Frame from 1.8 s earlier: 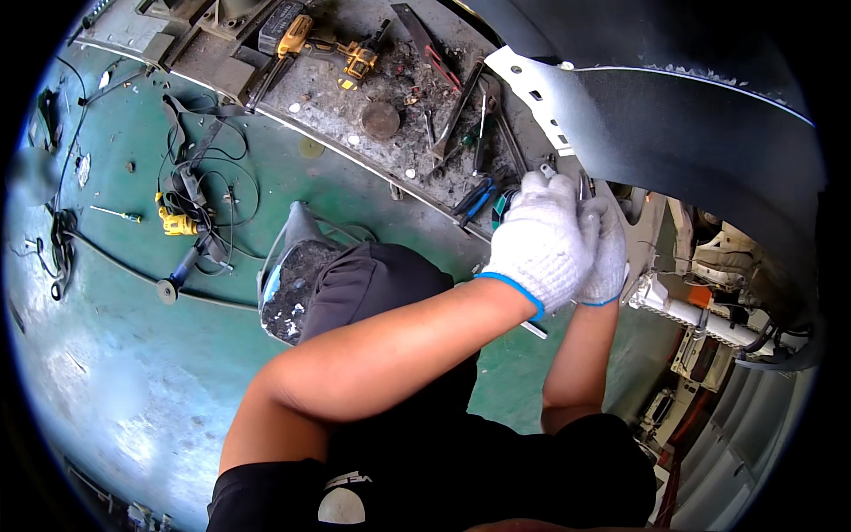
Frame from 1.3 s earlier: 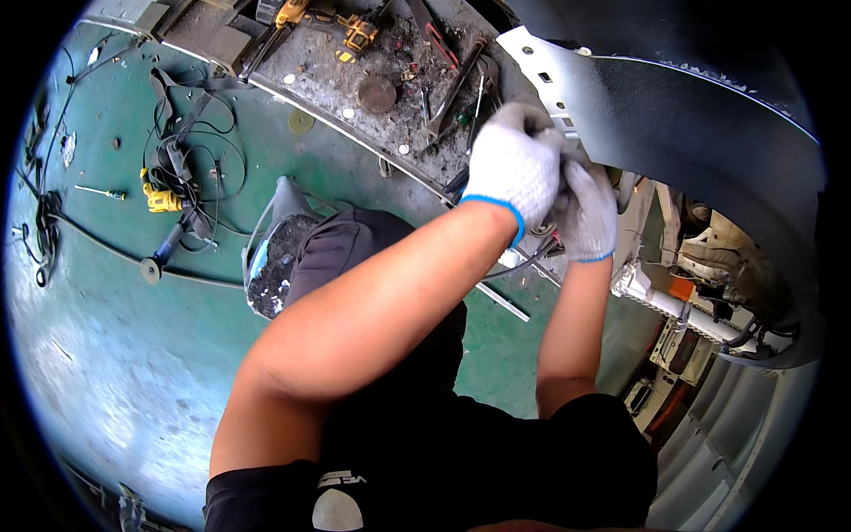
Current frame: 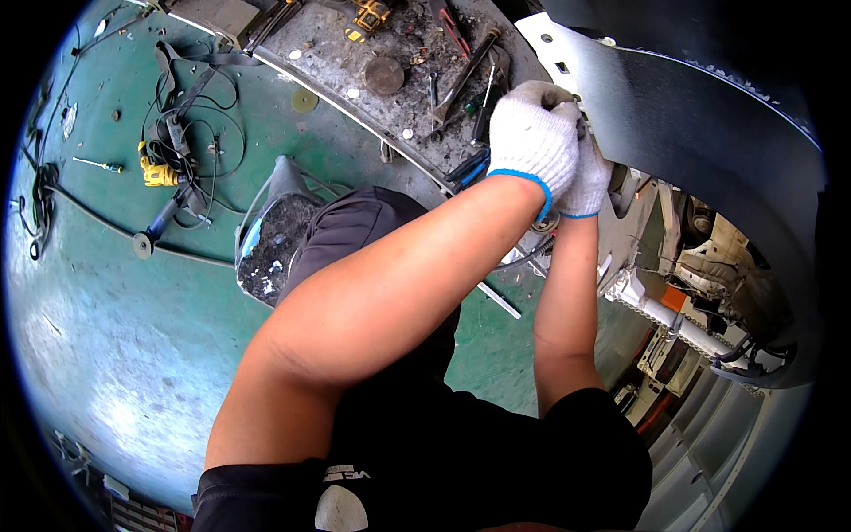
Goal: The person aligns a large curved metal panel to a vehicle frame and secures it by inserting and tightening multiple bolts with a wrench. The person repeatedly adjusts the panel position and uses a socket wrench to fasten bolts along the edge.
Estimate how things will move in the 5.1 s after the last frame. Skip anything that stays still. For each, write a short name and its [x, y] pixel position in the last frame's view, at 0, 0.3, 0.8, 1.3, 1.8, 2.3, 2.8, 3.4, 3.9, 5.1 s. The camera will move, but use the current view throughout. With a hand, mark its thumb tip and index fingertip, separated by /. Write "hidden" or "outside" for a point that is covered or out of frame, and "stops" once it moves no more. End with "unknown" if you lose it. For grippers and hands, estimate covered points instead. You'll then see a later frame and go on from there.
left hand: [569, 107]/[564, 104] [564, 102]/[561, 101] [566, 101]/[560, 101] [571, 102]/[565, 104] [571, 99]/[565, 102] [568, 98]/[562, 99] [552, 60]/[508, 4] [567, 76]/[520, 11] [558, 79]/[518, 14] [533, 40]/[508, 26]
right hand: [584, 123]/[580, 107] [579, 117]/[568, 107] [577, 113]/[563, 111] [572, 114]/[560, 107] [569, 118]/[563, 115] [589, 85]/[574, 85] [590, 48]/[571, 42] [584, 60]/[564, 52] [561, 140]/[557, 137] [557, 110]/[556, 95]

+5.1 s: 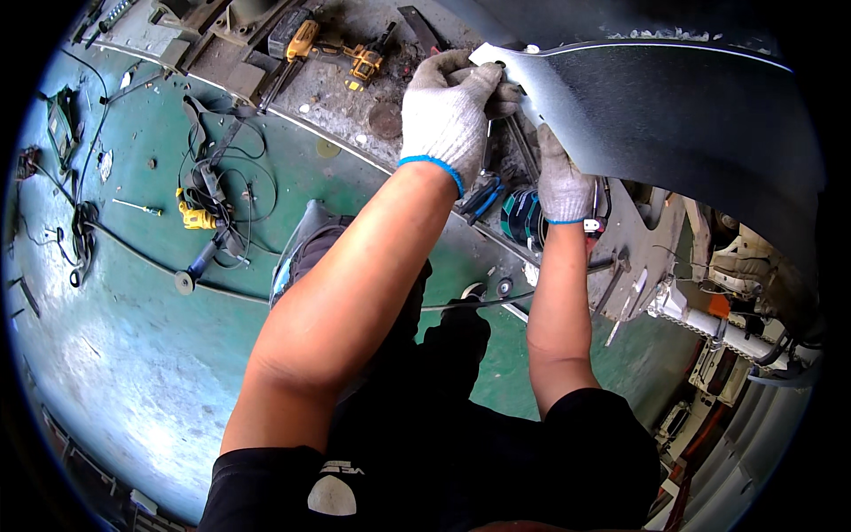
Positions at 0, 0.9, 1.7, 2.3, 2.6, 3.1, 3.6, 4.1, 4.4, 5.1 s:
left hand: [492, 66]/[474, 57] [490, 66]/[477, 67] [502, 75]/[488, 83] [497, 64]/[501, 85] [497, 64]/[511, 88] [510, 78]/[490, 84] [501, 69]/[492, 73] [507, 70]/[513, 87] [505, 70]/[515, 88] [503, 75]/[488, 77]

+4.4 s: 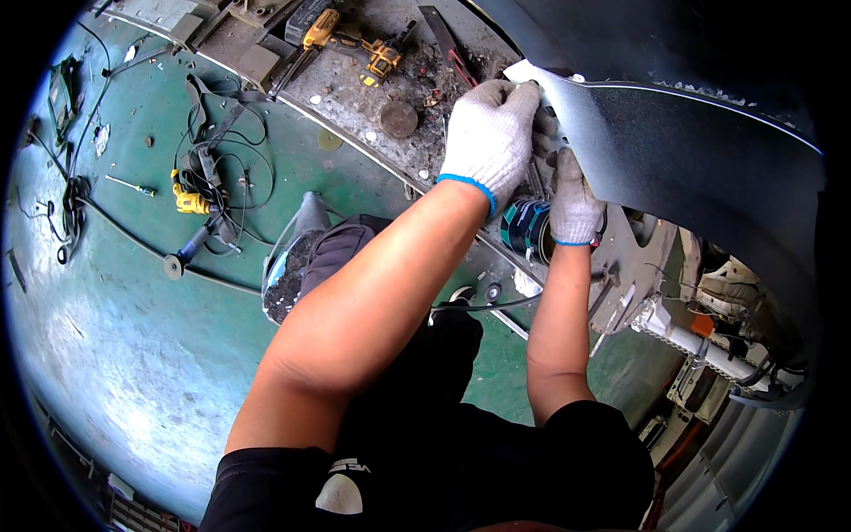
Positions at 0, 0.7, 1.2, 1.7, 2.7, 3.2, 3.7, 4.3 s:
dark gray curved fender panel: [695, 156] [696, 156] [695, 155] [694, 154] [687, 150] [683, 130] [689, 127] [683, 119]
left hand: [536, 88]/[542, 107] [534, 93]/[517, 92] [533, 88]/[540, 106] [537, 87]/[538, 110] [549, 168]/[531, 167] [561, 189]/[555, 182] [544, 147]/[535, 138] [546, 126]/[547, 119]
right hand: [561, 152]/[564, 136] [558, 154]/[560, 139] [559, 156]/[561, 135] [563, 147]/[564, 135] [553, 179]/[545, 163] [593, 177]/[585, 155] [615, 126]/[575, 131] [616, 137]/[580, 135]

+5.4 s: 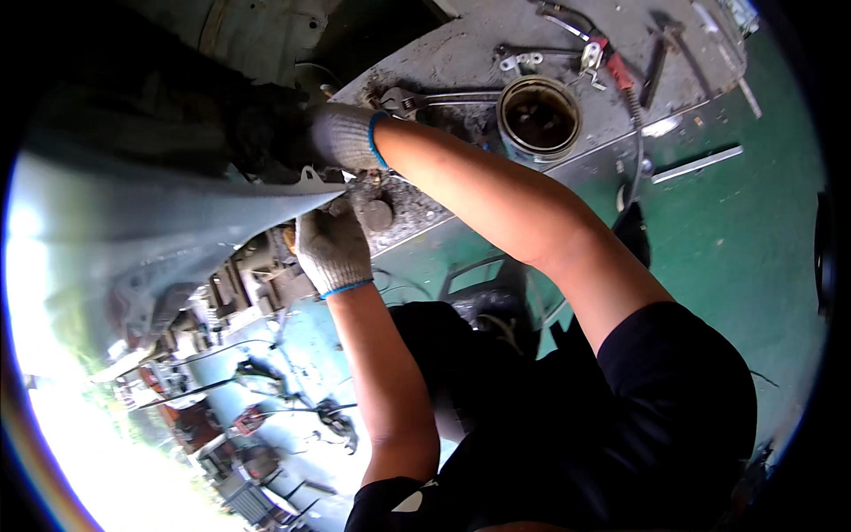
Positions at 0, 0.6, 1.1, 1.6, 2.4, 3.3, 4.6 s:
dark gray curved fender panel: [160, 233] [124, 256] [147, 232] [261, 221] [259, 215] [179, 231] [179, 231]
T-handle socket wrench with black grip: hidden hidden hidden hidden hidden [455, 124] [432, 244]
left hand: [303, 203]/[303, 189] [298, 210]/[303, 198] [307, 199]/[307, 197] [326, 185]/[327, 182] [311, 196]/[315, 171] [313, 201]/[324, 189] [340, 186]/[362, 174]
right hand: [304, 152]/[287, 150] [273, 213]/[270, 192] [298, 173]/[283, 171] [363, 166]/[361, 153] [342, 166]/[337, 168] [460, 143]/[468, 131] [459, 284]/[465, 254]

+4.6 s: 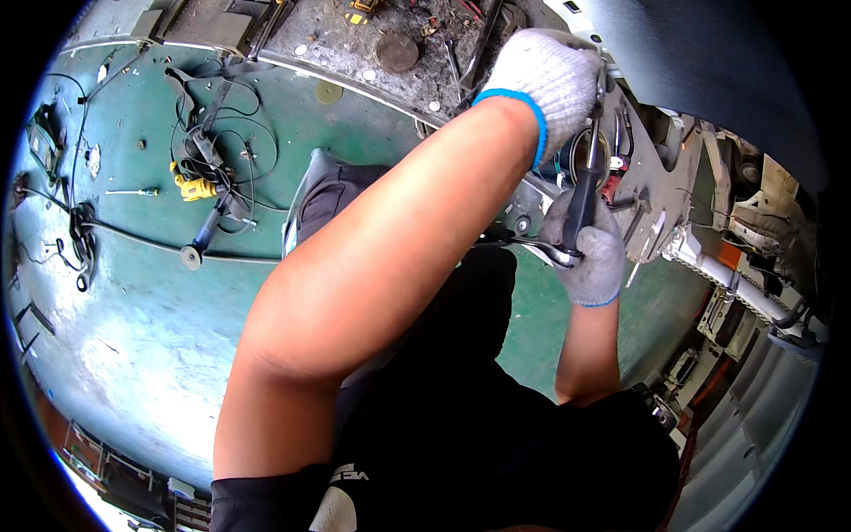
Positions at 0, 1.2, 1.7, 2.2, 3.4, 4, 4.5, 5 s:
T-handle socket wrench with black grip: [586, 180] [512, 105] [483, 116] [495, 156] [485, 157] [486, 130] [518, 120] [537, 113]
left hand: [594, 60]/[592, 72] [515, 188]/[484, 112] [485, 183]/[478, 159] [520, 192]/[482, 170] [504, 173]/[474, 165] [447, 179]/[441, 142] [506, 169]/[491, 133] [524, 163]/[512, 134]
right hand: [590, 232]/[560, 201] [560, 94]/[538, 85] outside outside [538, 19]/outside [553, 107]/[506, 101] [544, 115]/[495, 110] [535, 97]/[500, 94]

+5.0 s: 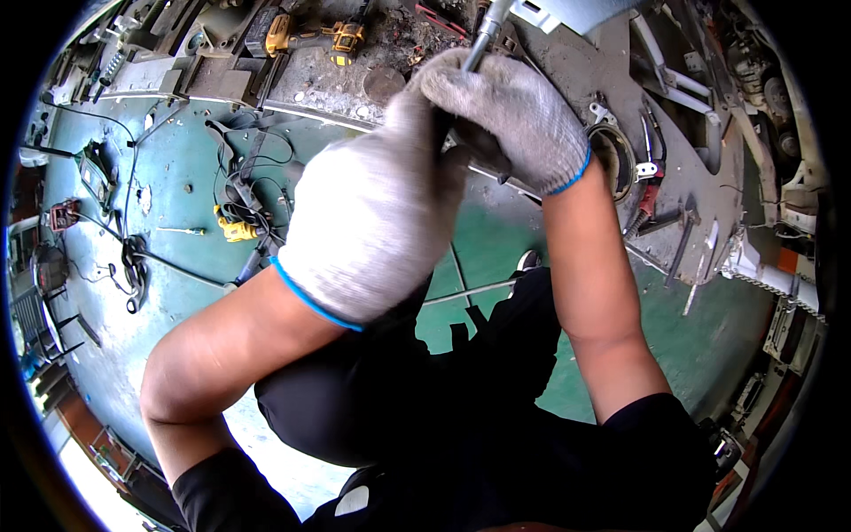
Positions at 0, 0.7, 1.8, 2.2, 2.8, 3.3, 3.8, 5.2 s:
T-handle socket wrench with black grip: [455, 93] [470, 101] [504, 113] [500, 110] [495, 107] [500, 107] [497, 111] [491, 110]
left hand: [452, 153]/[430, 123] [470, 153]/[448, 133] [510, 179]/[475, 155] [492, 166]/[472, 152] [484, 148]/[454, 110] [497, 166]/[459, 144] [502, 174]/[472, 167] [493, 164]/[465, 152]
right hand: [438, 74]/[419, 88] [465, 93]/[449, 97] [498, 112]/[498, 117] [496, 110]/[493, 115] [494, 112]/[488, 115] [493, 115]/[483, 112] [488, 109]/[480, 108] [468, 104]/[467, 111]

